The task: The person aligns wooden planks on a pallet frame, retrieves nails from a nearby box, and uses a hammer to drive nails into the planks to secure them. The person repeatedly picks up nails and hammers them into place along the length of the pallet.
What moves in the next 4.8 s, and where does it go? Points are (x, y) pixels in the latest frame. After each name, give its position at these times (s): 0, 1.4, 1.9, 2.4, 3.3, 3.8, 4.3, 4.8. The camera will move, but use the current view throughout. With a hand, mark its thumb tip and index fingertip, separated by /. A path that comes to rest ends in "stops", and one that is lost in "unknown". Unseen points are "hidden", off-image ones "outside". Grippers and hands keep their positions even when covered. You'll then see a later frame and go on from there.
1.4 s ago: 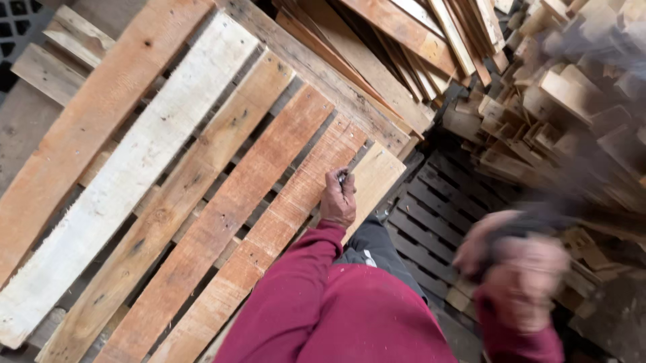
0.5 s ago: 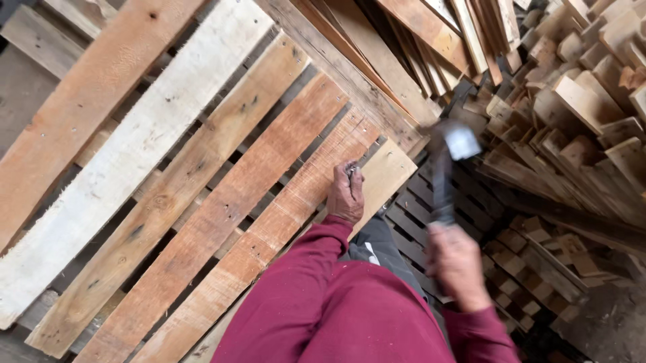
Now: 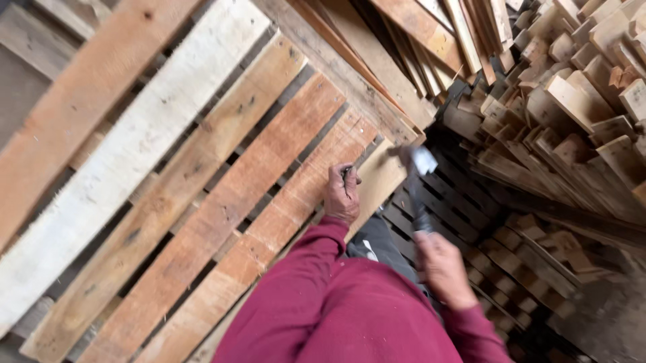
claw hammer with black grip: (417, 200) (414, 184) (412, 188) (427, 183) (524, 170) (425, 194) (423, 192) (391, 133)
handful of nails: (345, 173) (338, 189) (353, 163) (362, 163) (325, 169) (322, 168) (337, 170) (320, 180)
left hand: (352, 168)/(349, 164) (345, 177)/(348, 180) (365, 156)/(359, 151) (375, 156)/(370, 151) (328, 161)/(324, 162) (325, 159)/(325, 164) (339, 161)/(341, 164) (328, 171)/(332, 177)
right hand: (429, 221)/(421, 233) (431, 213)/(434, 212) (427, 224)/(428, 229) (445, 218)/(447, 229) (468, 211)/(458, 207) (464, 210)/(463, 215) (440, 219)/(439, 222) (398, 169)/(398, 187)

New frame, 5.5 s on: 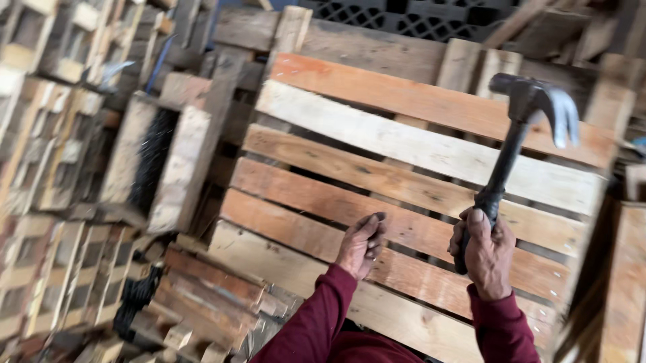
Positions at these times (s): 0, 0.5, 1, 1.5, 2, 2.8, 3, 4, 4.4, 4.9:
claw hammer with black grip: (507, 161) (388, 194) (348, 161) (338, 127) (336, 61) (347, 92) (339, 172) (335, 188) (322, 181) (304, 177)
handful of nails: (371, 238) (266, 117) (278, 102) (277, 105) hidden hidden hidden hidden hidden hidden
left hand: (373, 218)/(381, 218) (274, 107)/(278, 108) (285, 97)/(283, 93) (291, 101)/(289, 97) (276, 109)/(280, 120) (281, 101)/(288, 120) (287, 87)/(292, 106) (277, 94)/(283, 115) (279, 90)/(281, 114) (269, 97)/(274, 115)
right hand: (473, 212)/(463, 220) (374, 219)/(379, 223) (328, 188)/(338, 193) (314, 155)/(325, 159) (302, 112)/(321, 123) (324, 136)/(334, 148) (330, 195)/(339, 212) (325, 211)/(332, 222) (314, 207)/(319, 215) (297, 202)/(311, 218)

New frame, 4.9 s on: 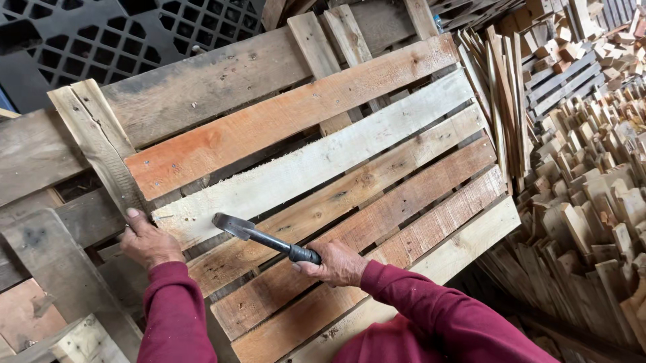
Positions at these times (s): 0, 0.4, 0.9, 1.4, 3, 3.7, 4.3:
claw hammer with black grip: (268, 240) (269, 239) (282, 228) (282, 225) hidden (230, 181) (251, 192)
handful of nails: hidden hidden hidden hidden hidden (123, 220) (152, 222)
left hand: (127, 204)/(148, 214) (130, 204)/(153, 222) (130, 192)/(157, 211) (132, 189)/(159, 205) (118, 187)/(129, 191) (105, 216)/(120, 210) (161, 206)/(160, 203)
right hand: (294, 267)/(310, 264) (295, 265)/(308, 263) (305, 256)/(310, 254) (300, 252)/(308, 250) (319, 149)/(302, 159) (263, 196)/(282, 199) (284, 222)/(296, 222)

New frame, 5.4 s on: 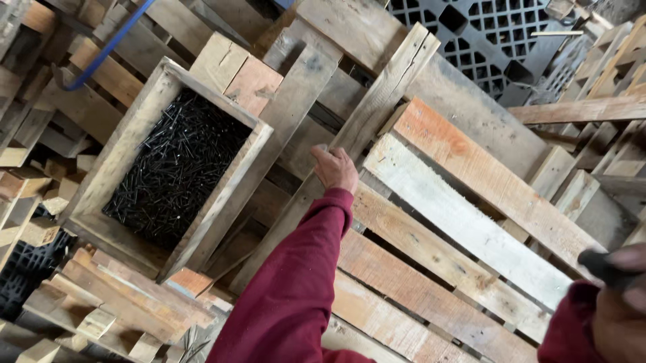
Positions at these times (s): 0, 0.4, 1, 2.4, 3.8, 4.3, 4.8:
claw hammer with black grip: (621, 274) (609, 293) (586, 291) (399, 270) (411, 236) (378, 288) (373, 285)
handful of nails: hidden hidden (323, 168) (334, 187) (319, 180) (319, 174) (320, 167)
left hand: (334, 147)/(328, 147) (335, 145)/(325, 139) (315, 144)/(328, 140) (349, 185)/(349, 189) (326, 165)/(334, 169) (313, 161)/(319, 170) (318, 159)/(324, 165)
right hand: (587, 283)/(546, 273) (557, 280)/(524, 273) (492, 269)/(475, 255) (391, 307)/(388, 310) (414, 279)/(408, 281) (375, 325)/(370, 326) (381, 327)/(379, 334)

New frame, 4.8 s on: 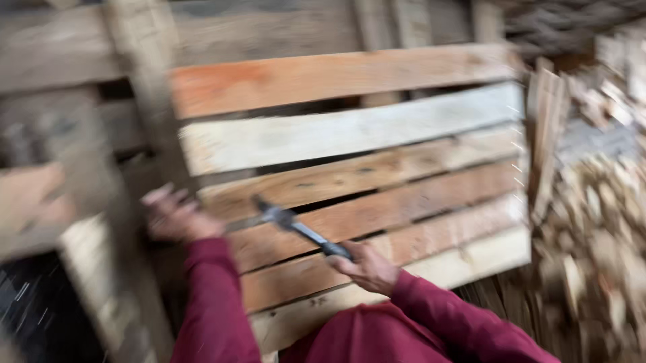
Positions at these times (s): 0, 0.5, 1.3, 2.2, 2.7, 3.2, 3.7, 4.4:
claw hammer with black grip: (307, 233) (416, 191) (305, 178) (413, 168) (450, 142) (330, 176) (303, 196) (305, 144)
handful of nails: (163, 190) (155, 185) (163, 180) (153, 183) (155, 180) (139, 192) (189, 203) (197, 196)
left hand: (149, 188)/(167, 184) (128, 173)/(148, 162) (145, 166)/(170, 167) (140, 170)/(148, 170) (147, 170)/(156, 174) (128, 180)/(135, 182) (194, 190)/(189, 187) (202, 179)/(203, 176)
right hand: (336, 259)/(344, 262) (381, 221)/(363, 212) (330, 211)/(334, 216) (314, 190)/(316, 195) (314, 183)/(316, 189) (300, 211)/(301, 207) (316, 236)/(321, 227) (336, 216)/(323, 204)

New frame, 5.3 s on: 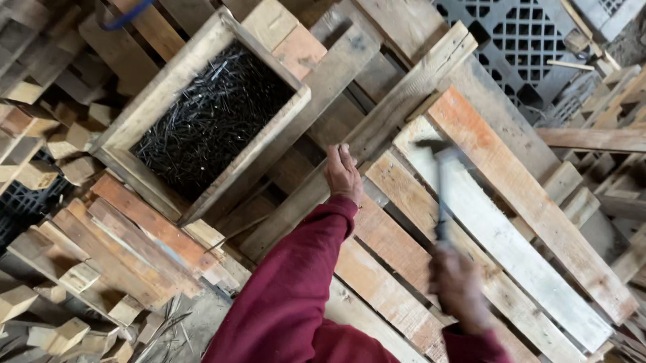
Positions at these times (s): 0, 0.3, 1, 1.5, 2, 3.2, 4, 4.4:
claw hammer with black grip: (442, 202) (619, 329) (430, 229) (394, 260) (408, 247) (392, 302) (375, 255) (359, 266)
handful of nails: (345, 156) (340, 151) (341, 192) (342, 194) (343, 193) (317, 214) hidden hidden
left hand: (343, 141)/(348, 143) (348, 143)/(347, 143) (353, 189)/(352, 183) (360, 196)/(361, 188) (358, 198)/(360, 191) (335, 219)/(332, 210) (348, 194)/(335, 183) (341, 202)/(332, 203)
right hand: (455, 250)/(441, 254) (493, 253)/(474, 255) (417, 270)/(411, 277) (388, 309)/(388, 311) (404, 292)/(395, 304) (381, 324)/(383, 336) (372, 289)/(369, 302) (358, 309)/(363, 311)

